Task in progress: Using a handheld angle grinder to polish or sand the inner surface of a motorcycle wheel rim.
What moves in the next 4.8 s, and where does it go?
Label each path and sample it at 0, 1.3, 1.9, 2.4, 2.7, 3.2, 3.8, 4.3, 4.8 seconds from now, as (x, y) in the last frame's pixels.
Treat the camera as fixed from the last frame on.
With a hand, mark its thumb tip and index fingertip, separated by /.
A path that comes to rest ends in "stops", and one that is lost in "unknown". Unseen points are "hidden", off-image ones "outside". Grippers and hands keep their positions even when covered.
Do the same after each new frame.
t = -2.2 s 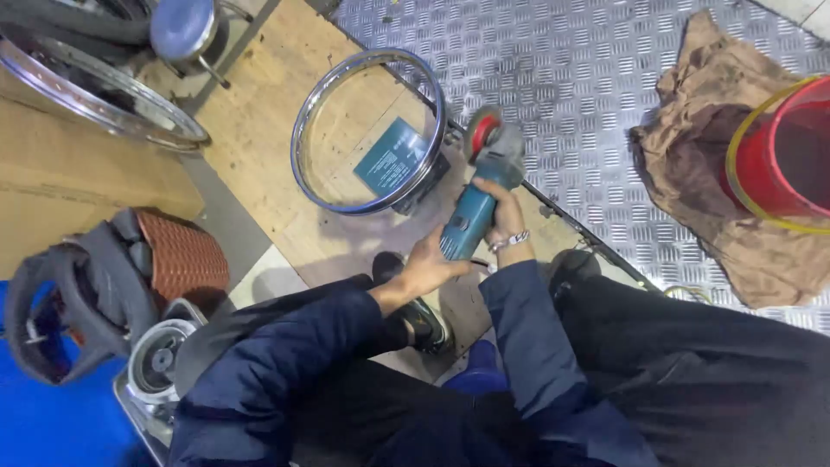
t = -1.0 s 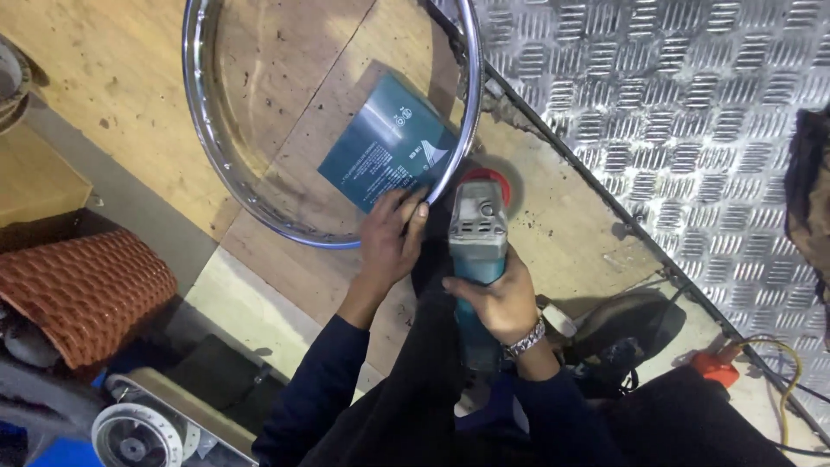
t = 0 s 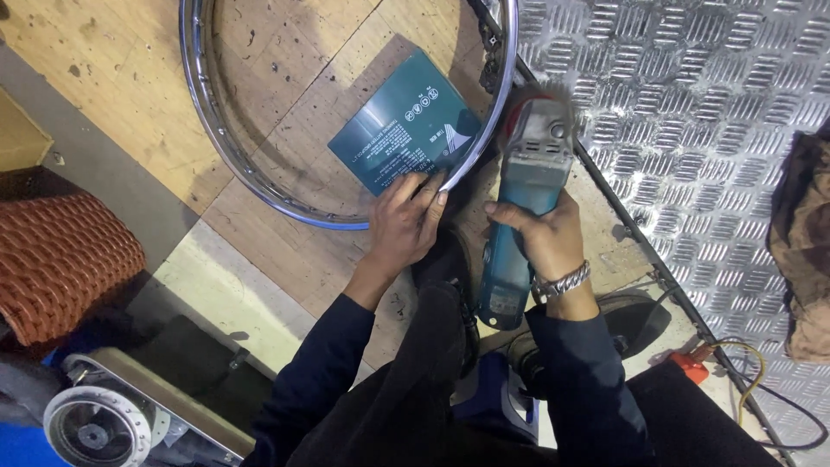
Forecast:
teal angle grinder: (527, 201) (519, 224) (504, 244) (497, 243) (494, 250) (551, 279) (544, 306) (512, 296) (532, 283)
chrome wheel rim: (348, 78) (344, 78) (338, 69) (340, 62) (333, 61) (339, 63) (396, 73) (409, 67) (400, 71)
left hand: (444, 192)/(447, 176) (441, 189)/(445, 176) (432, 185)/(440, 184) (420, 169)/(430, 202) (426, 160)/(432, 171) (361, 199)/(363, 186) (469, 131)/(469, 121) (482, 142)/(487, 152) (467, 172)/(470, 173)
right hand: (476, 201)/(510, 186) (473, 229)/(498, 208) (457, 256)/(474, 233) (467, 246)/(490, 227) (457, 270)/(474, 242) (508, 291)/(527, 260) (504, 334)/(510, 323) (478, 323)/(492, 268) (477, 312)/(504, 279)

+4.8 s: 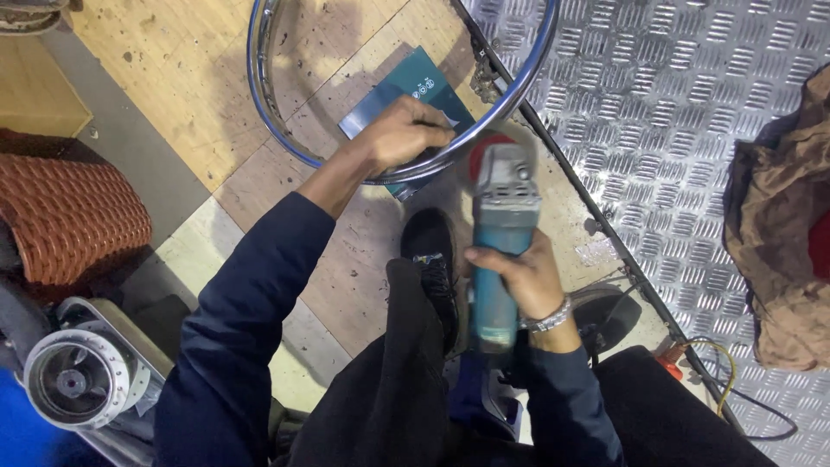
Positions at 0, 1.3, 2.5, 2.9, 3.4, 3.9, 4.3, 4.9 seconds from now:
teal angle grinder: (502, 233) (500, 233) (507, 230) (508, 228) (504, 237) (503, 236) (500, 230) (552, 232)
chrome wheel rim: (401, 62) (382, 67) (371, 78) (363, 83) (359, 84) (359, 85) (363, 79) (340, 88)
left hand: (450, 137)/(453, 144) (408, 197)/(426, 141) (405, 206)/(419, 156) (401, 205)/(418, 158) (404, 202)/(418, 157) (404, 201)/(418, 156) (406, 197)/(420, 139) (380, 211)/(384, 193)
right hand: (451, 254)/(478, 235) (453, 241)/(479, 218) (454, 237)/(480, 216) (455, 230)/(485, 210) (456, 232)/(478, 218) (459, 233)/(481, 217) (454, 229)/(480, 209) (502, 236)/(518, 221)

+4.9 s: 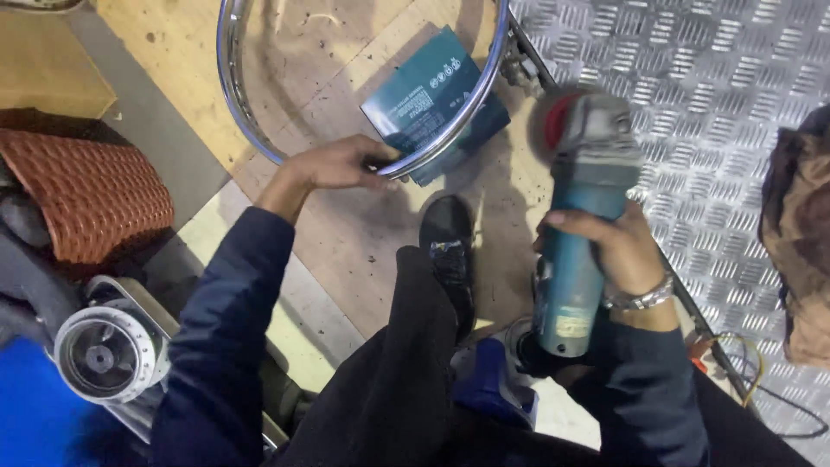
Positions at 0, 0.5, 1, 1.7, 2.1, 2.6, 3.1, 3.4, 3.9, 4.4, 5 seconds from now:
teal angle grinder: (584, 214) (602, 212) (595, 215) (515, 219) (514, 215) (513, 214) (518, 204) (515, 207) (521, 202) (544, 193) (539, 211)
left hand: (401, 189)/(404, 171) (438, 162)/(450, 153) (442, 180)/(414, 152) (405, 155)/(388, 163) (406, 174)/(389, 162) (407, 179)/(391, 155) (392, 182)/(388, 154) (394, 179)/(392, 151) (403, 177)/(396, 150) (400, 186)/(387, 174) (421, 193)/(416, 174)
right hand: (530, 217)/(545, 203) (571, 213)/(576, 207) (540, 218)/(559, 202) (469, 231)/(485, 205) (475, 210)/(494, 188) (469, 210)/(492, 186) (466, 213)/(489, 187) (461, 218)/(483, 193) (477, 202)/(496, 179) (489, 194)/(514, 176) (500, 204)/(523, 189)

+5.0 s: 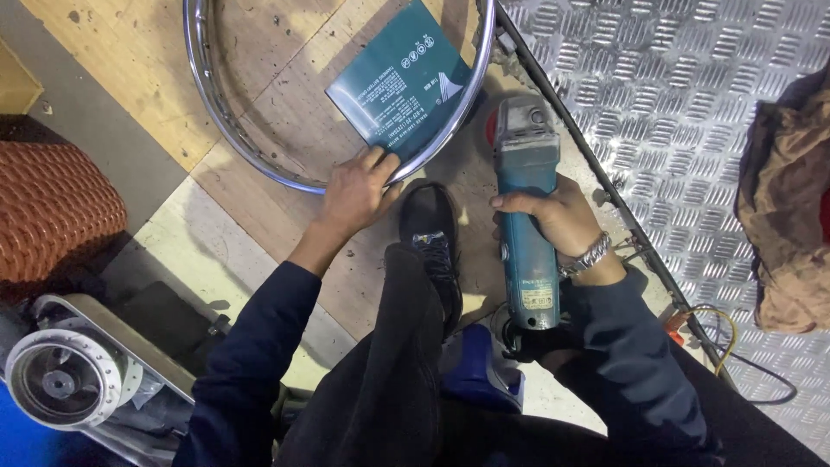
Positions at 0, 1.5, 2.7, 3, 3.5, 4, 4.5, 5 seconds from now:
teal angle grinder: (527, 205) (524, 172) (545, 92) (553, 67) (544, 108) (531, 174) (557, 188) (591, 194)
chrome wheel rim: (338, 60) (338, 71) (337, 59) (336, 59) (336, 60) (337, 48) (361, 41) (365, 47)
left hand: (401, 187)/(395, 168) (407, 180)/(418, 153) (407, 181)/(410, 157) (410, 185)/(411, 157) (409, 182)/(411, 158) (405, 193)/(403, 170) (416, 177)/(407, 166) (442, 189)/(441, 174)
right hand: (487, 200)/(509, 181) (480, 169)/(508, 149) (509, 90)/(521, 77) (518, 57)/(527, 57) (507, 117)/(526, 94) (496, 175)/(520, 148) (515, 182)/(551, 141) (553, 196)/(575, 172)

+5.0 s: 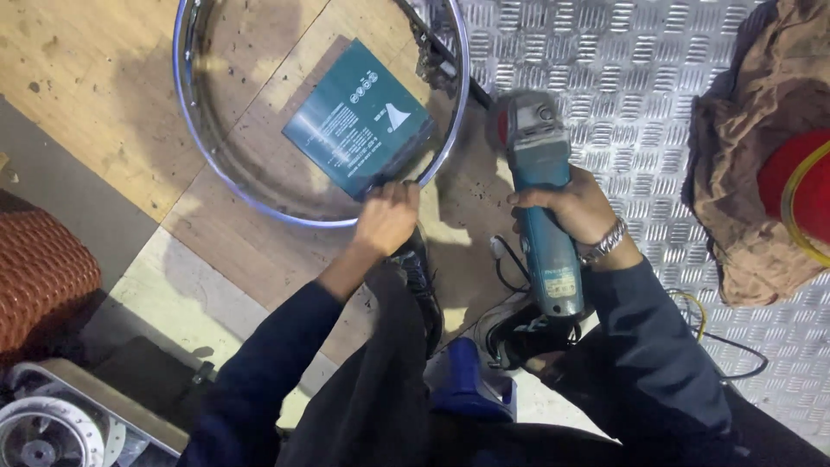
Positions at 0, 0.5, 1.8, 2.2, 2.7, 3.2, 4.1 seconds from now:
teal angle grinder: (542, 197) (518, 193) (479, 149) (479, 122) (491, 92) (481, 138) (496, 77)
chrome wheel rim: (320, 86) (276, 68) (272, 85) stops
left hand: (411, 208)/(408, 194) (376, 169)/(362, 147) (390, 143)/(389, 123) (392, 145)/(389, 119) (389, 144)/(387, 119) (389, 144)/(388, 118) (382, 152)/(387, 120)
right hand: (506, 203)/(527, 179) (476, 206)/(496, 177) (449, 146)/(470, 127) (448, 125)/(465, 112) (447, 86)/(465, 84) (449, 139)/(463, 135) (456, 75)/(480, 67)

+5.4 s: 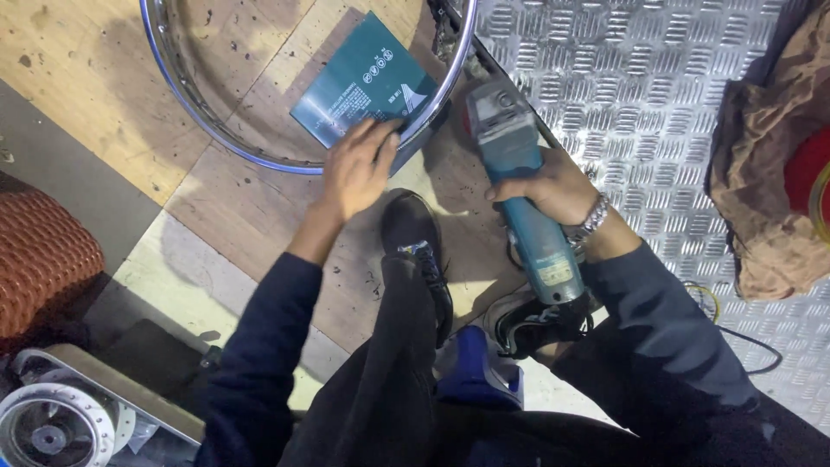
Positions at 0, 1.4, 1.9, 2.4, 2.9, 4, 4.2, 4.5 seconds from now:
teal angle grinder: (521, 189) (529, 129) (546, 71) (533, 117) (522, 143) (532, 176) (523, 184) (526, 167)
left hand: (394, 138)/(399, 125) (402, 137)/(397, 137) (401, 138)/(400, 133) (401, 138)/(400, 132) (402, 139)/(399, 136) (424, 133)/(420, 112) (421, 151)/(420, 135) (420, 150)/(415, 136)
right hand: (482, 190)/(498, 167) (494, 137)/(507, 120) (508, 64)/(523, 65) (496, 121)/(513, 113) (491, 140)/(509, 119) (494, 179)/(512, 155) (484, 170)/(501, 145) (492, 166)/(511, 146)

